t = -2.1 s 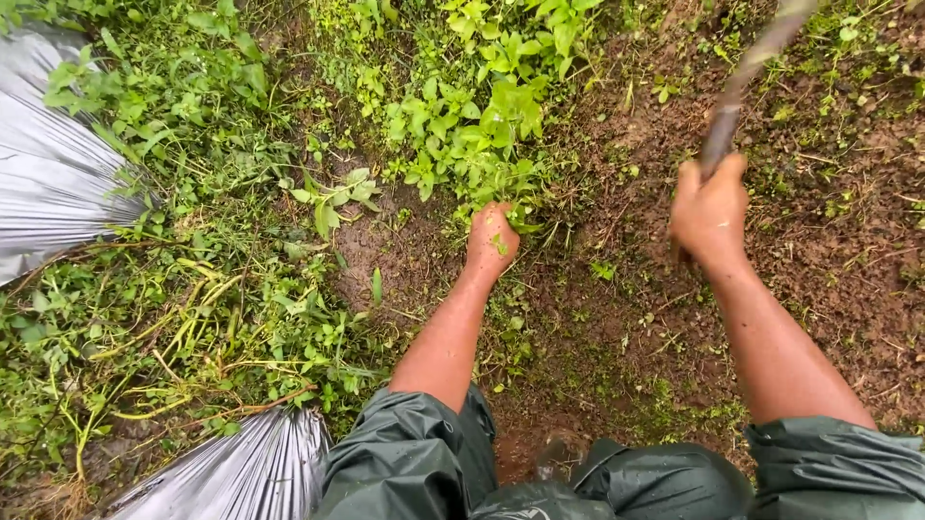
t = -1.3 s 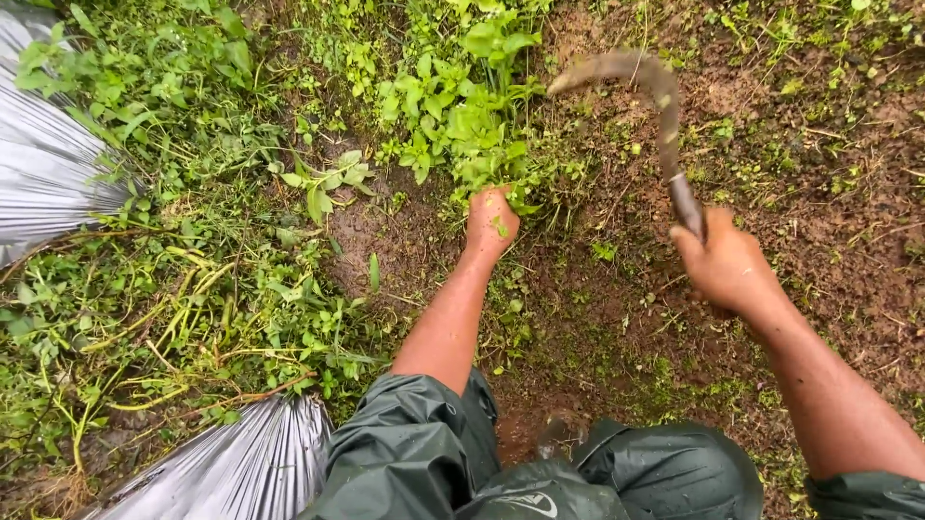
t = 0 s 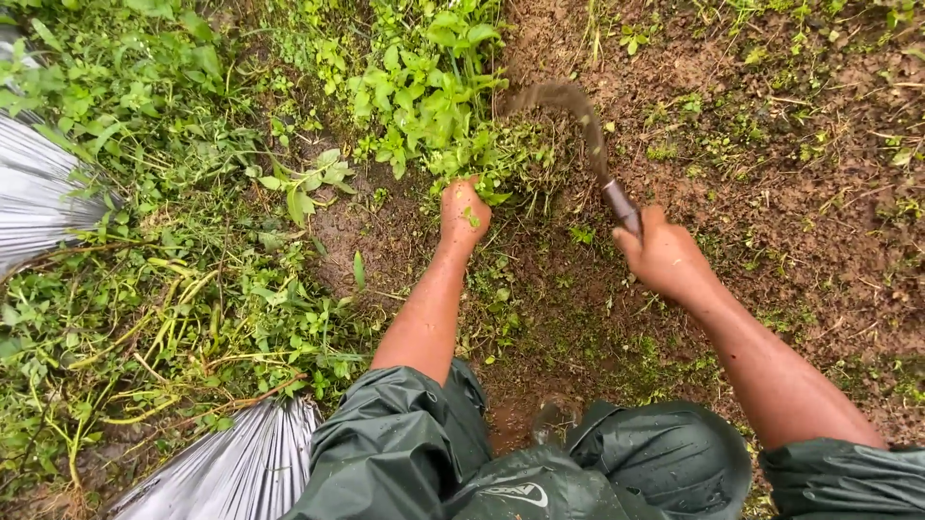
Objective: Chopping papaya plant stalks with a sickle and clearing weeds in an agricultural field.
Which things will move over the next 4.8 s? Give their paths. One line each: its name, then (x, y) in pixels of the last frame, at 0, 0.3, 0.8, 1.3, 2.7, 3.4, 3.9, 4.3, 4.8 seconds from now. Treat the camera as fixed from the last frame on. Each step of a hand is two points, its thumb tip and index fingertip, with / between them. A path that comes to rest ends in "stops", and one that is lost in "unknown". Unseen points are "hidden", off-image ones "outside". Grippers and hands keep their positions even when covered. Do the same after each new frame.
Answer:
curved sickle with wooden handle: (601, 166) (596, 211) (616, 210) (644, 191) (721, 168) (602, 259) (595, 226) (567, 231) (547, 210)
bunch of leafy green weeds: (480, 162) (478, 162) (474, 168) (472, 166) (484, 175) (466, 179) (450, 179) (446, 176) (443, 181)
left hand: (475, 206)/(480, 191) (474, 205)/(479, 189) (470, 210)/(475, 188) (516, 207)/(494, 167) (501, 207)/(521, 185) (468, 214)/(486, 189) (458, 225)/(473, 197) (456, 224)/(465, 195) (457, 225)/(458, 200)
right hand: (625, 243)/(638, 239) (627, 263)/(642, 260) (644, 279)/(660, 276) (646, 282)/(664, 281) (698, 252)/(710, 254) (647, 312)/(654, 309) (623, 285)/(637, 280) (602, 280)/(616, 276) (576, 259)/(594, 255)

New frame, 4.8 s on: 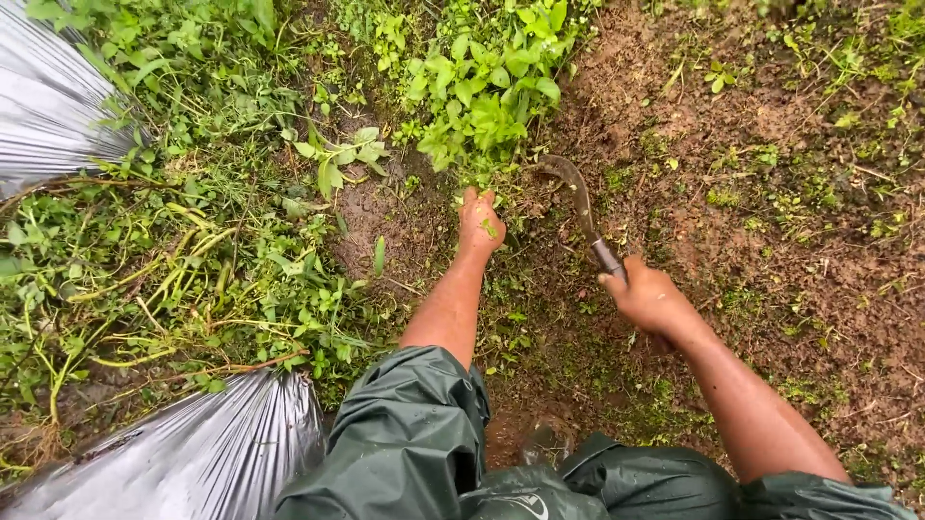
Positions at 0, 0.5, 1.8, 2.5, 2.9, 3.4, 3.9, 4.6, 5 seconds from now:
curved sickle with wooden handle: (588, 225) (588, 198) (572, 197) (568, 221) (573, 235) (603, 222) (643, 192) (632, 246) (615, 327)
bunch of leafy green weeds: (481, 173) (475, 164) (474, 164) (489, 154) (478, 177) (476, 201) (488, 230) (490, 297) (500, 309)
left hand: (486, 221)/(492, 196) (485, 221)/(489, 198) (491, 222)/(488, 196) (490, 215)/(503, 170) (500, 228)/(500, 180) (495, 231)/(499, 211) (506, 249)/(512, 234) (510, 326)/(518, 304) (520, 346)/(526, 304)
right hand: (609, 281)/(625, 281) (601, 257)/(614, 259) (587, 249)/(603, 250) (578, 283)/(593, 282) (598, 298)/(613, 293) (618, 287)/(637, 285) (646, 263)/(656, 264) (653, 308)/(675, 307) (658, 365)/(671, 371)

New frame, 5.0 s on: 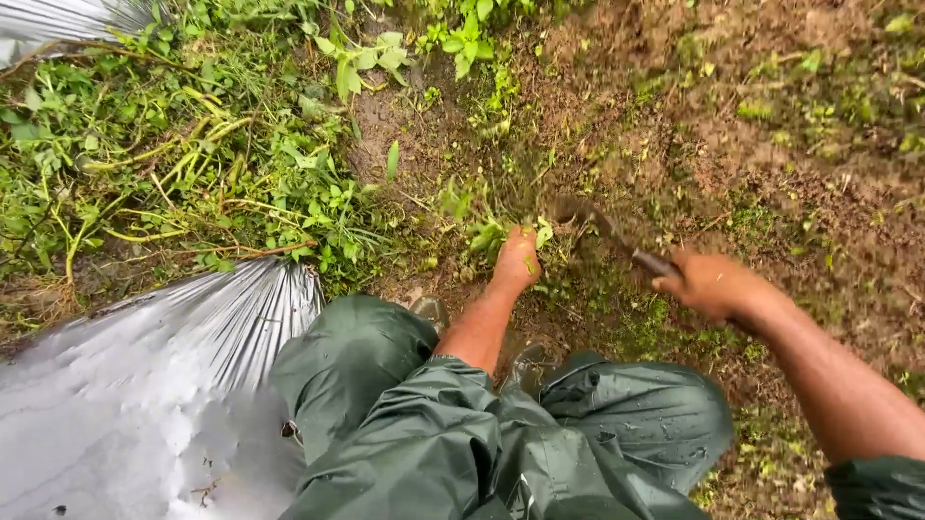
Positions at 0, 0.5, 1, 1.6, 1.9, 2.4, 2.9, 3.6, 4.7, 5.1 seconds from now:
curved sickle with wooden handle: (619, 243) (630, 215) (581, 223) (594, 260) (639, 178) (583, 192) (555, 200) (564, 234) (588, 293) (586, 308)
bunch of leafy green weeds: (506, 233) (502, 241) (480, 265) (477, 268) (481, 272) (481, 273) (474, 280) (479, 301) (478, 303) (489, 301)
left hand: (522, 269)/(531, 232) (518, 278)/(527, 260) (493, 302)/(501, 289) (489, 310)/(495, 279) (492, 312)/(499, 280) (498, 306)/(498, 290) (497, 307)/(495, 294) (502, 329)/(498, 332) (499, 327)/(497, 329) (498, 322)/(497, 332)
right hand: (656, 279)/(667, 288) (660, 274)/(678, 273) (609, 278)/(628, 272) (631, 301)/(641, 302) (644, 251)/(660, 253) (592, 261)/(613, 260) (570, 264)/(587, 262) (586, 278)/(599, 279) (619, 333)/(631, 329) (619, 347)/(628, 347)

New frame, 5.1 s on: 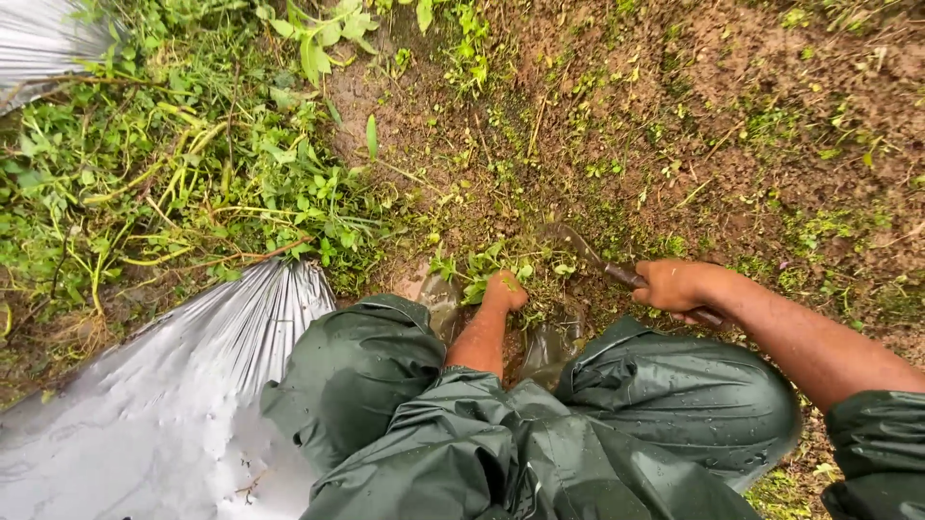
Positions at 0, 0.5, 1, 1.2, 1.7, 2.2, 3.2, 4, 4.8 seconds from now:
curved sickle with wooden handle: (597, 261) (690, 234) (891, 342) (900, 327) outside outside outside (710, 221) (667, 150)
bunch of leafy green weeds: (502, 269) (559, 195) (791, 169) (792, 169) outside hidden hidden hidden hidden
small leafy weed sprig: hidden hidden hidden hidden hidden hidden hidden (634, 160) (487, 223)
left hand: (514, 288)/(514, 299) (551, 232)/(545, 195) (737, 214)/(764, 188) (741, 213)/(749, 198) outside (832, 335)/(870, 276) (569, 189)/(555, 184) (516, 169)/(502, 147) (483, 162)/(458, 139)
right hand: (636, 298)/(647, 297) (736, 314)/(733, 294) (856, 461)/(884, 459) (883, 454)/(909, 445) outside (899, 498)/outside (908, 277)/(909, 277) (728, 283)/(739, 274) (649, 240)/(661, 235)

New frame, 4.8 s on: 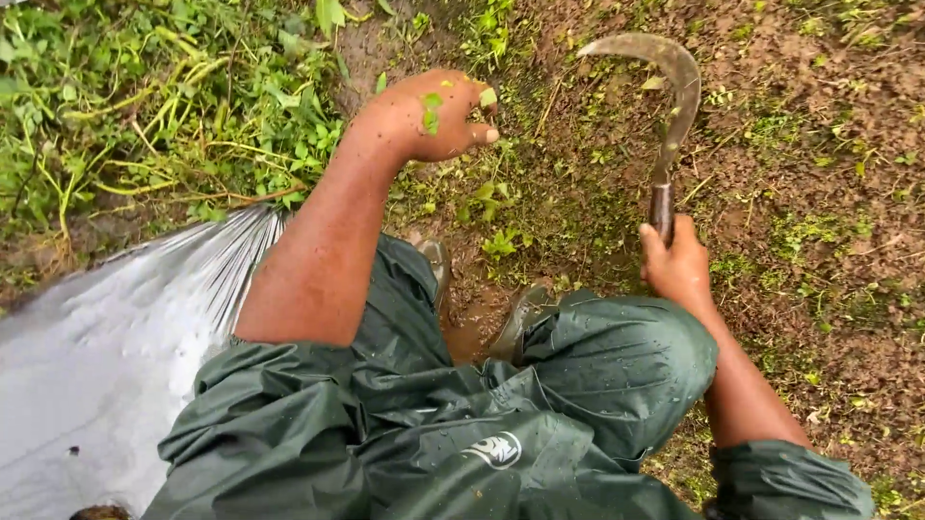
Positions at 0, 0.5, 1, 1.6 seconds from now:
curved sickle with wooden handle: (669, 152) (660, 147) (615, 159) (561, 243)
small leafy weed sprig: (490, 199) (490, 199) (490, 199) (473, 262)
left hand: (499, 133)/(475, 108) (489, 132)/(477, 92) (503, 141)/(485, 109) (505, 139)/(494, 113)
right hand: (641, 236)/(652, 234) (627, 235)/(639, 239) (595, 232)/(606, 235) (575, 276)/(587, 271)

